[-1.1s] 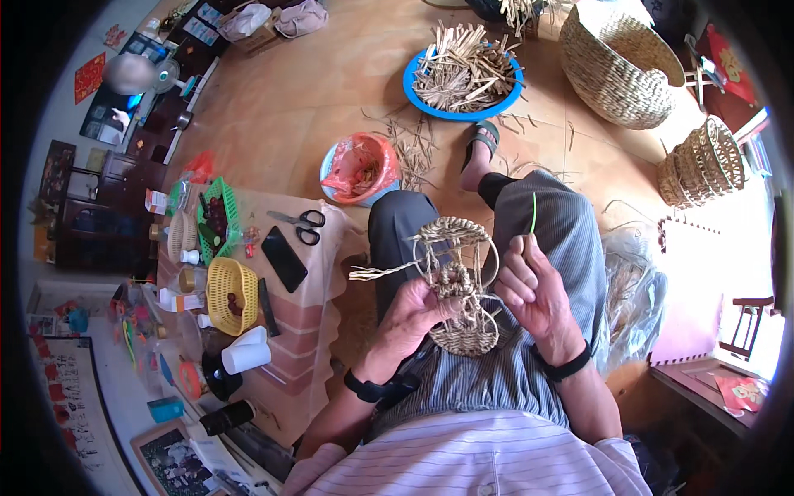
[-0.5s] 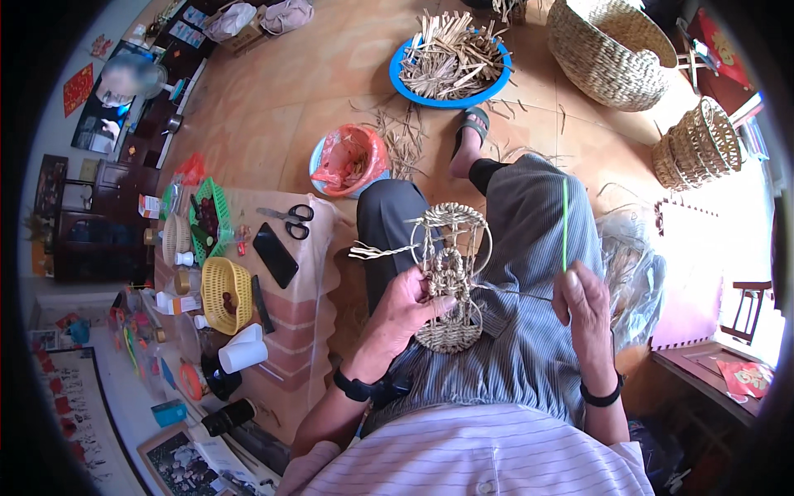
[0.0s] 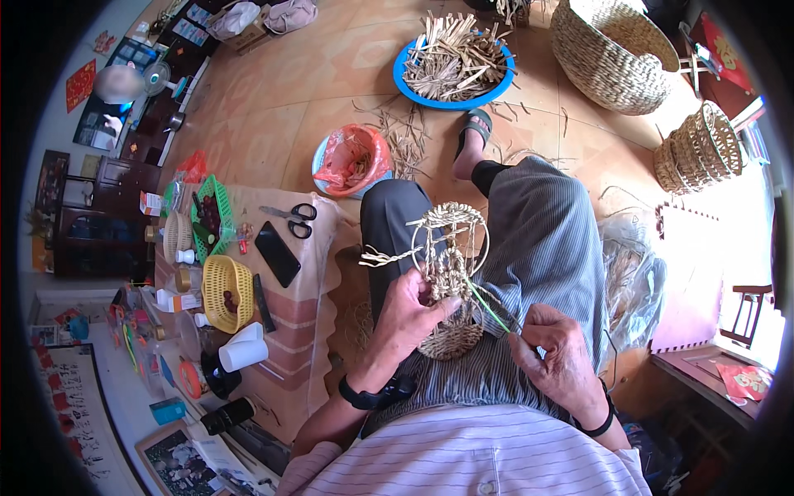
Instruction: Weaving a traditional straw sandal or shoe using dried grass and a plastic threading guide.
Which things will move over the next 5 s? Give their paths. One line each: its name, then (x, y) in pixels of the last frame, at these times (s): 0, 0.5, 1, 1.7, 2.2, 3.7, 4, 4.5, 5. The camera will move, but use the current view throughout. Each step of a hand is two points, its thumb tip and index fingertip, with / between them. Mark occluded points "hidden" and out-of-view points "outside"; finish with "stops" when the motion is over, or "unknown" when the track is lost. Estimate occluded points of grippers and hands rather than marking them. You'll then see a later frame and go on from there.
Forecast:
green plastic threading needle: (491, 312) (487, 314) (503, 299) hidden hidden (508, 212) (516, 196) (530, 184) (600, 217)
left hand: (461, 303)/(453, 275) (459, 299)/(453, 271) (466, 307)/(461, 275) (460, 305)/(456, 277) (456, 309)/(457, 278) (459, 310)/(463, 272) (467, 315)/(460, 289) (475, 312)/(470, 292) (478, 309)/(479, 301)
right hand: (514, 342)/(530, 353) (513, 346)/(528, 353) (543, 324)/(555, 331) (476, 309)/(486, 307) (492, 276)/(477, 300) (505, 220)/(494, 231) (515, 218)/(507, 232) (537, 207)/(530, 226) (605, 243)/(582, 249)

